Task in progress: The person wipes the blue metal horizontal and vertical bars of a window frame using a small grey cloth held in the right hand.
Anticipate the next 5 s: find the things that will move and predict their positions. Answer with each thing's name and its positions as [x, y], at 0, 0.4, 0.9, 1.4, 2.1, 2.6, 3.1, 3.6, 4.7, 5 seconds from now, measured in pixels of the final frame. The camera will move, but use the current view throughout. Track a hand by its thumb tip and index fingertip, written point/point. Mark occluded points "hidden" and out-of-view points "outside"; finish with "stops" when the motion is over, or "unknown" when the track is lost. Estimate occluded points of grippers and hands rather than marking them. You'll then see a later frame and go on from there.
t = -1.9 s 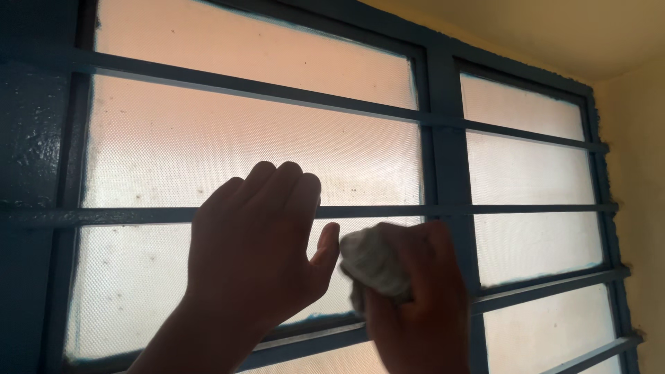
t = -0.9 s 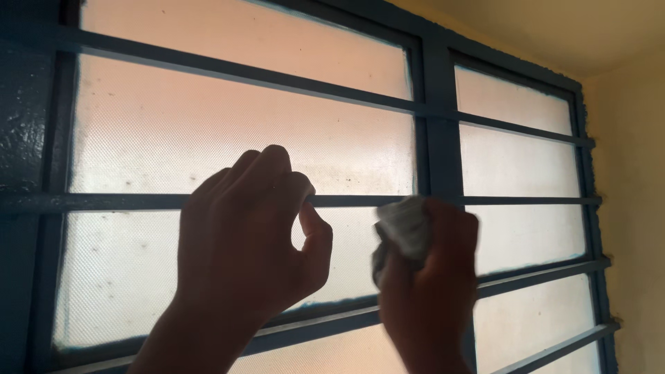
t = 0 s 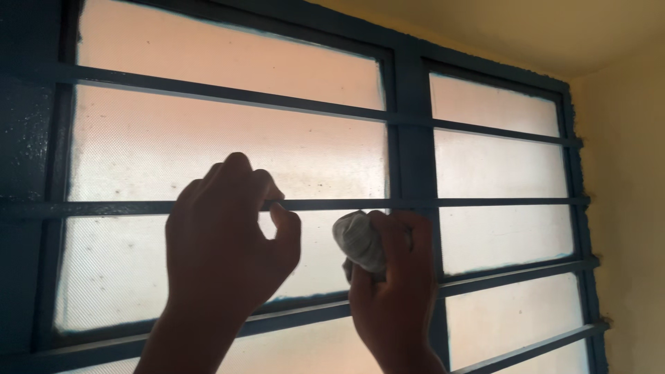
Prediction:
small grey cloth: [361, 244] [355, 259] [367, 237] [346, 236] [281, 260] [311, 245] [317, 242] [308, 246] [273, 223] [296, 234]
left hand: [274, 206]/[265, 208] [285, 198]/[277, 208] [282, 211]/[278, 207] [265, 222]/[261, 208] [229, 231]/[219, 205] [234, 228]/[222, 207] [231, 220]/[220, 209] [228, 224]/[220, 208] [228, 221]/[224, 214] [209, 215]/[214, 211]
right hand: [359, 250]/[374, 216] [368, 265]/[364, 234] [361, 238]/[374, 212] [340, 235]/[356, 205] [288, 252]/[297, 225] [302, 246]/[308, 218] [304, 235]/[320, 211] [296, 235]/[311, 211] [275, 216]/[280, 192] [291, 232]/[299, 216]

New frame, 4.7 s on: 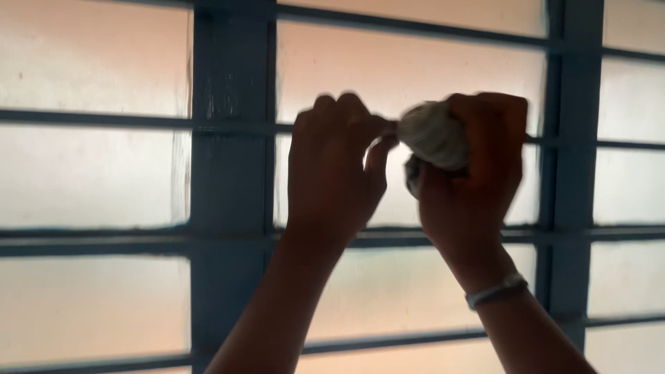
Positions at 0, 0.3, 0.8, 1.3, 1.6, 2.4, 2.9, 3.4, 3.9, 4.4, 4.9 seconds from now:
small grey cloth: [432, 139] [442, 156] [436, 171] [394, 175] [420, 169] [478, 181] [482, 176] [400, 194] [365, 186] [394, 175] [413, 165]
left hand: [392, 136]/[393, 129] [376, 131]/[384, 126] [382, 152]/[382, 152] [293, 167]/[292, 155] [264, 176]/[251, 163] [253, 169]/[250, 154] [258, 165]/[252, 169] [264, 173]/[260, 177] [271, 179]/[266, 186] [272, 176]/[268, 183] [275, 175]/[269, 182]
right hand: [431, 135]/[447, 110] [435, 155]/[449, 138] [428, 167]/[441, 151] [393, 172]/[403, 151] [411, 164]/[428, 142] [464, 178]/[477, 158] [475, 178]/[495, 152] [416, 200]/[425, 166] [363, 201]/[372, 165] [385, 181]/[397, 147] [410, 165]/[419, 135]

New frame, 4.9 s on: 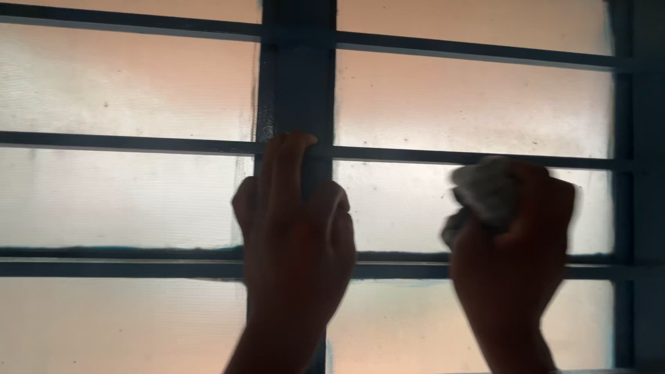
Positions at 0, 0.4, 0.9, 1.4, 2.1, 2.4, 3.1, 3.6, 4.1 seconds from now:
small grey cloth: [482, 194] [405, 194] [447, 188] [562, 198] outside outside outside outside outside
left hand: [341, 201]/[334, 207] [336, 203]/[334, 205] [329, 195]/[324, 210] [327, 195]/[322, 204] [509, 199]/[493, 136] [608, 220]/[585, 148] outside outside outside/[646, 112]
right hand: [478, 193]/[491, 164] [403, 209]/[417, 168] [431, 186]/[446, 165] [551, 205]/[552, 173] outside outside outside outside outside

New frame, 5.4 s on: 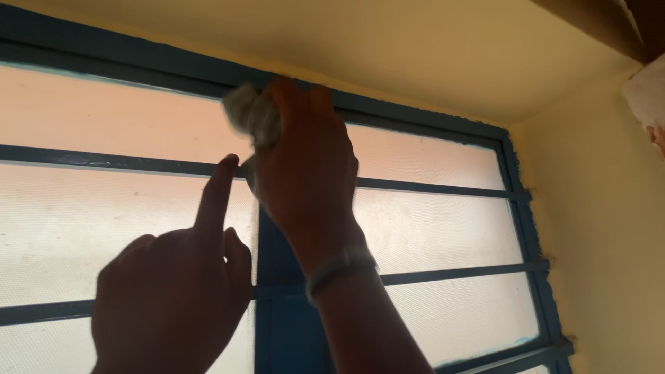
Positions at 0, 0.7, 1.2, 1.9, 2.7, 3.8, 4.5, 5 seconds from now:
small grey cloth: [255, 116] [253, 85] [258, 87] [273, 191] [295, 288] [319, 333] outside outside
left hand: [225, 241]/[218, 163] [227, 250]/[217, 172] [228, 253]/[218, 175] [244, 261]/[230, 191] [256, 304]/[242, 310] outside/[243, 314] outside outside
right hand: [262, 131]/[269, 90] [263, 99]/[272, 46] [270, 107]/[273, 57] [287, 206]/[289, 161] [301, 301]/[308, 265] [329, 337]/[328, 295] outside/[358, 364] outside

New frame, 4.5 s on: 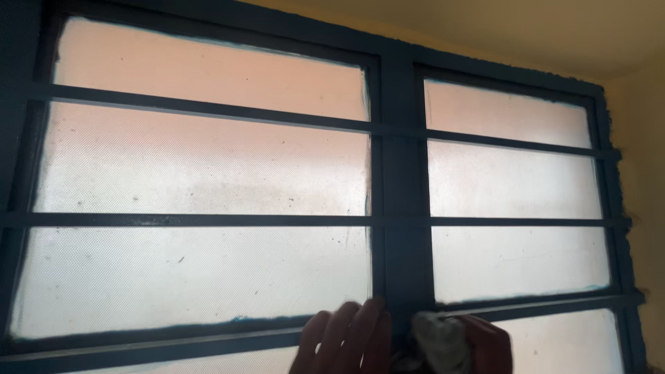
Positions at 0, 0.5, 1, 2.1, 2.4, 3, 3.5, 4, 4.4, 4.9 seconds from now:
small grey cloth: [441, 341] outside outside outside outside outside outside outside outside outside
left hand: [389, 343]/[383, 318] outside/[373, 362] outside/[361, 366] [186, 373]/[167, 356] [180, 370]/[163, 360] outside/[155, 359] outside/[148, 361] outside/[152, 361] outside/[153, 360] outside/[159, 362]
right hand: [435, 325]/[445, 292] [412, 372]/[423, 332] outside/[417, 354] outside outside/[303, 364] outside outside outside/[282, 363] outside outside

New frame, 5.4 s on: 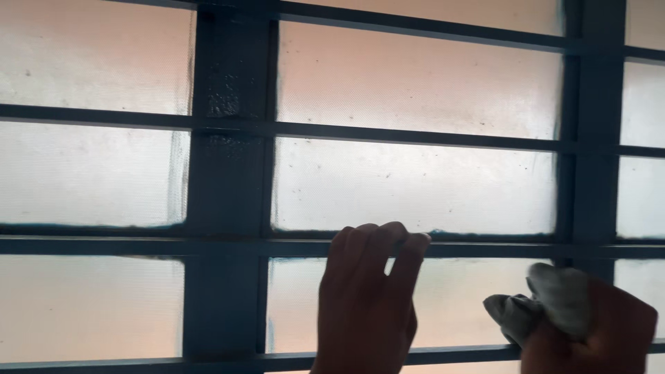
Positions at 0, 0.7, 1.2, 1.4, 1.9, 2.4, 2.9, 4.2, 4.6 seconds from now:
small grey cloth: [549, 301] [456, 237] [455, 240] [548, 223] [492, 200] [545, 204] [457, 213] [433, 183] [414, 198]
left hand: [400, 264]/[419, 239] [398, 260]/[413, 239] [396, 256]/[408, 242] [399, 252]/[401, 244] [407, 205]/[390, 226] [386, 211]/[366, 235] [373, 196]/[358, 227] [394, 192]/[359, 165] [418, 266]/[406, 122]
right hand: [534, 291]/[529, 279] [458, 236]/[466, 212] [470, 235]/[473, 208] [544, 228]/[563, 189] [497, 195]/[522, 157] [558, 206]/[583, 165] [463, 212]/[477, 180] [417, 183]/[438, 146] [440, 151]/[427, 146]

